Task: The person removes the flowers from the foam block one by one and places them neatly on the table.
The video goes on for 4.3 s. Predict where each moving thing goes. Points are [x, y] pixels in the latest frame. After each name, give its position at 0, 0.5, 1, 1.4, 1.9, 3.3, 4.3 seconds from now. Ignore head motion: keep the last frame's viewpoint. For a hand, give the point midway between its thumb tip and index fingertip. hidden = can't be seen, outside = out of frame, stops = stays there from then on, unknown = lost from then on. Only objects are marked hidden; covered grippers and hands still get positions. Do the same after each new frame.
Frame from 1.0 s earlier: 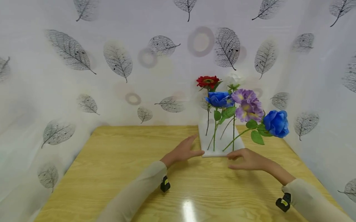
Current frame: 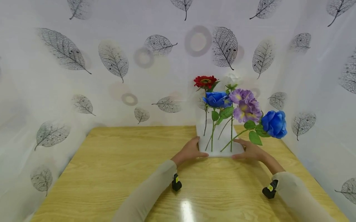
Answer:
white foam block: [219, 141] [217, 140] [214, 140] stops
red flower with leafy stem: [206, 93] [204, 93] [199, 94] [196, 93] [197, 93] [174, 102] [174, 102]
left hand: [204, 146] [202, 146] [198, 146] [195, 146] [197, 142] [203, 141] [203, 139]
right hand: [233, 148] [231, 148] [227, 148] [224, 148] stops

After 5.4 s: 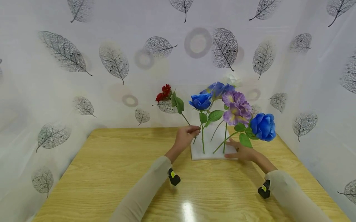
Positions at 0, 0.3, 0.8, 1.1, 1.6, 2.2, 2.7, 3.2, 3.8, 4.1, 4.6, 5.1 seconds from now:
pale blue flower with thin stem: [213, 102] [209, 98] [196, 92] [191, 91] [184, 90] [171, 91] [153, 94] [134, 101] [124, 111] [122, 113] [120, 119] [119, 127]
left hand: [200, 130] [197, 126] [190, 120] [186, 117] [181, 117] [168, 119] [150, 123] [133, 129] [121, 137] [119, 140] [116, 146] [114, 153]

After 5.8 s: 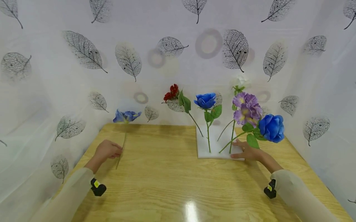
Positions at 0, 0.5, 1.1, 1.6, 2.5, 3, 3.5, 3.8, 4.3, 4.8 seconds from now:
left hand: [121, 151] [121, 154] [122, 155] [122, 155] [123, 154] [123, 151] [139, 138] [155, 132] [177, 124] [189, 118]

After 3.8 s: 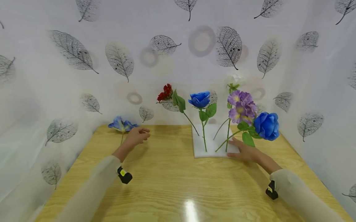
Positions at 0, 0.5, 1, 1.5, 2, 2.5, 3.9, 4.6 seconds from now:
left hand: [150, 133] [172, 124] [184, 118] [188, 119] [193, 123] [195, 125] [198, 129] [198, 129]

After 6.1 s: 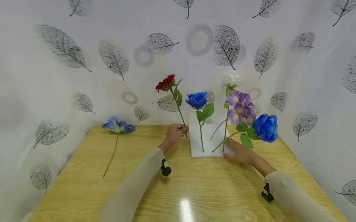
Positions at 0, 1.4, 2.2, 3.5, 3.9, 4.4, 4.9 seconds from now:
red flower with leafy stem: [175, 97] [156, 107] [139, 113] [131, 127] [130, 130] [130, 133] [129, 135]
left hand: [187, 128] [150, 145] [132, 152] [119, 163] [118, 165] stops

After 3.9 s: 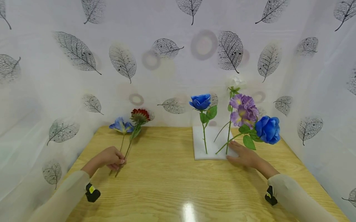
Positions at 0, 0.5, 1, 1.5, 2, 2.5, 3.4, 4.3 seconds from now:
left hand: [123, 164] [123, 165] [123, 165] [123, 164] [123, 165] [124, 166] [125, 163] [155, 147]

